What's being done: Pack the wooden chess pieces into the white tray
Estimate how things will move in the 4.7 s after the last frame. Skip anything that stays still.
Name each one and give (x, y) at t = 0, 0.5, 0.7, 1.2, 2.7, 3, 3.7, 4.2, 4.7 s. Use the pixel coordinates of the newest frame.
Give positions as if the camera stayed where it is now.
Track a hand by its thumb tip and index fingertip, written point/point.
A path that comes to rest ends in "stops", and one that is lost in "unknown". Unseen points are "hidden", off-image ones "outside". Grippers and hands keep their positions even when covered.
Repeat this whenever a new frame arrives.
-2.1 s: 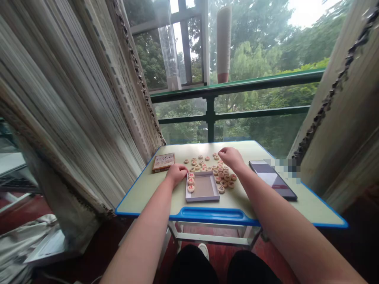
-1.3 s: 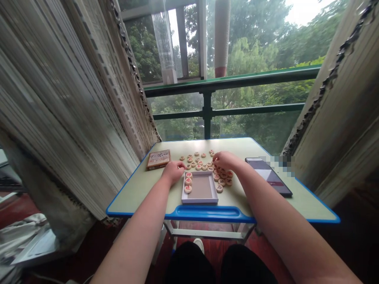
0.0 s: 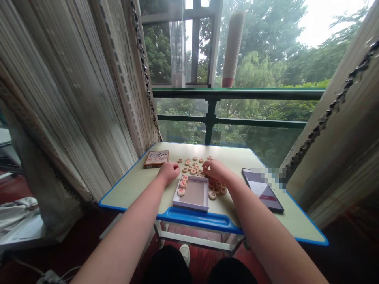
left hand: (178, 170)/(179, 173) (178, 170)/(179, 173) (177, 170)/(179, 173) (178, 170)/(179, 173) (182, 171)/(182, 175) (185, 171)/(183, 176) (186, 159)/(185, 168) (191, 166)/(192, 166) (182, 160)/(187, 160)
right hand: (205, 171)/(203, 169) (198, 167)/(195, 162) (200, 165)/(198, 159) (206, 168)/(207, 166) (214, 166)/(214, 165) (215, 165)/(215, 162) (211, 168)/(208, 167) (209, 168)/(209, 167) (212, 166)/(210, 168)

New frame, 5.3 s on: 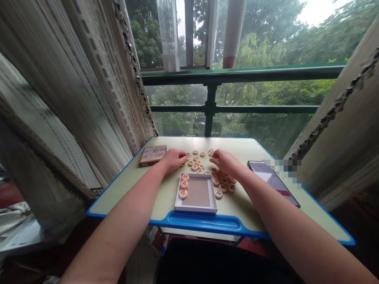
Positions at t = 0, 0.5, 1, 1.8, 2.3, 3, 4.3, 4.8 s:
white square tray: (196, 192) (196, 192) (203, 183) (191, 185) stops
round wooden chess piece: (213, 160) (202, 174) (208, 169) (201, 176) (182, 184) (179, 186) stops
round wooden chess piece: hidden hidden hidden (187, 160) (186, 160) (187, 159) (192, 158) (196, 177)
left hand: (188, 157)/(188, 159) (192, 160)/(191, 159) (192, 162)/(193, 161) (188, 165)/(189, 162) (186, 165)/(188, 163) (185, 166)/(189, 163) (190, 162)/(191, 156) (179, 165)/(186, 162)
right hand: (210, 158)/(211, 158) (205, 178)/(199, 176) (214, 170)/(205, 169) (202, 183)/(202, 178) (185, 191)/(184, 181) (201, 170)/(196, 170) (198, 160)/(199, 160) (198, 179)/(194, 175)

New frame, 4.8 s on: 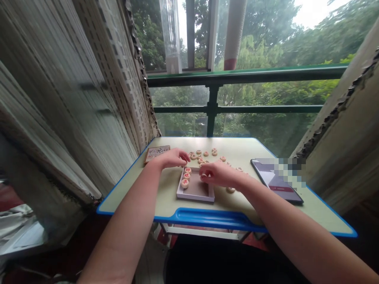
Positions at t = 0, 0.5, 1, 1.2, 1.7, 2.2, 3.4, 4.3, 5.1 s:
white square tray: (196, 185) (201, 185) (201, 185) (201, 185) (200, 186) (200, 185) (201, 185) (214, 189) (214, 189)
round wooden chess piece: (202, 176) (205, 180) (198, 192) (193, 194) (188, 194) (193, 196) stops
left hand: (186, 164)/(191, 162) (187, 170)/(190, 170) (187, 170)/(190, 169) (188, 170)/(190, 169) (188, 170)/(190, 170) (187, 170)/(190, 169) (186, 169)/(190, 170) (187, 169)/(190, 169) (196, 171)/(193, 173)
right hand: (205, 178)/(201, 174) (205, 182)/(204, 182) (204, 191)/(202, 190) (198, 193)/(197, 192) (190, 191)/(194, 190) (193, 182)/(193, 183) (197, 178)/(192, 179) (202, 176)/(198, 181) (249, 156)/(239, 155)

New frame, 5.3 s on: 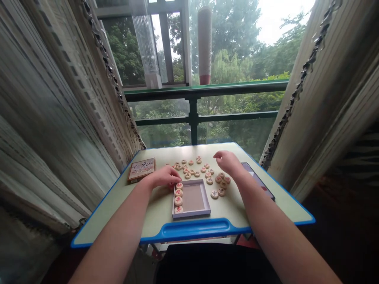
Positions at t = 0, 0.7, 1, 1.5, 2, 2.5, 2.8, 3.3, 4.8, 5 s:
round wooden chess piece: hidden hidden hidden (204, 171) (204, 171) (204, 168) (191, 189) (186, 202) (184, 205) (184, 205)
left hand: (184, 181)/(181, 184) (184, 168)/(189, 163) (181, 171)/(187, 173) (182, 173)/(186, 173) (179, 172)/(186, 174) (180, 171)/(182, 173) (181, 174)/(184, 175) (181, 175)/(185, 177) stops
right hand: (220, 157)/(214, 157) (210, 172)/(207, 173) (207, 172)/(205, 173) (204, 172)/(203, 172) (203, 172)/(203, 172) (202, 170)/(201, 168) (190, 195)/(189, 191) (187, 206)/(184, 203) (185, 201)/(182, 200) (192, 181)/(191, 184)

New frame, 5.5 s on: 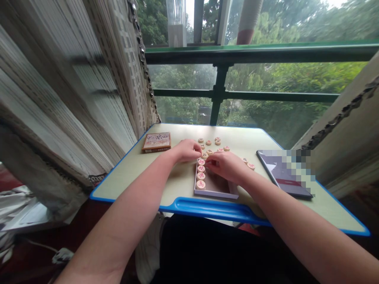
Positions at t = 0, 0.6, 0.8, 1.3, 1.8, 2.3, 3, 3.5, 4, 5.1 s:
left hand: (198, 155)/(201, 158) (197, 156)/(201, 159) (197, 156)/(201, 158) (195, 156)/(202, 160) (197, 151)/(203, 152) (189, 153)/(197, 148) (194, 150)/(202, 151) (203, 152)/(204, 151) (203, 151)/(205, 151) (210, 140)/(210, 142)
right hand: (208, 165)/(207, 165) (209, 167)/(206, 168) (208, 167)/(205, 169) (236, 147)/(232, 149) (246, 155)/(244, 154) (238, 160)/(235, 154) (231, 160)/(223, 158) (228, 156)/(221, 156) (224, 156)/(222, 156) (227, 153)/(223, 153)

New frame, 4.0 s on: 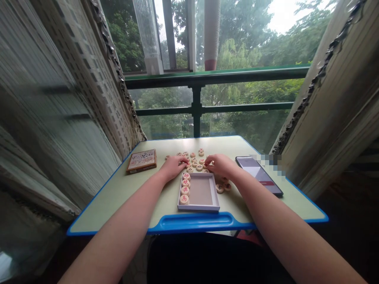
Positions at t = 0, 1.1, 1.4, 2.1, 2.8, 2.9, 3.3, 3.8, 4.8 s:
round wooden chess piece: (185, 154) hidden hidden (188, 150) (197, 152) (198, 152) (197, 158) (194, 180) (193, 179)
left hand: (187, 164)/(189, 163) (192, 152)/(194, 154) (192, 153)/(193, 151) (189, 152)/(192, 148) (199, 154)/(198, 147) (199, 155)/(198, 148) (198, 156)/(199, 154) (184, 169)/(183, 170) (186, 170)/(186, 173)
right hand: (206, 166)/(205, 166) (208, 163)/(206, 163) (209, 163)/(208, 163) (209, 165)/(205, 164) (200, 160)/(198, 154) (200, 158)/(198, 151) (197, 163)/(199, 160) (195, 182)/(198, 178) (195, 178)/(196, 177)

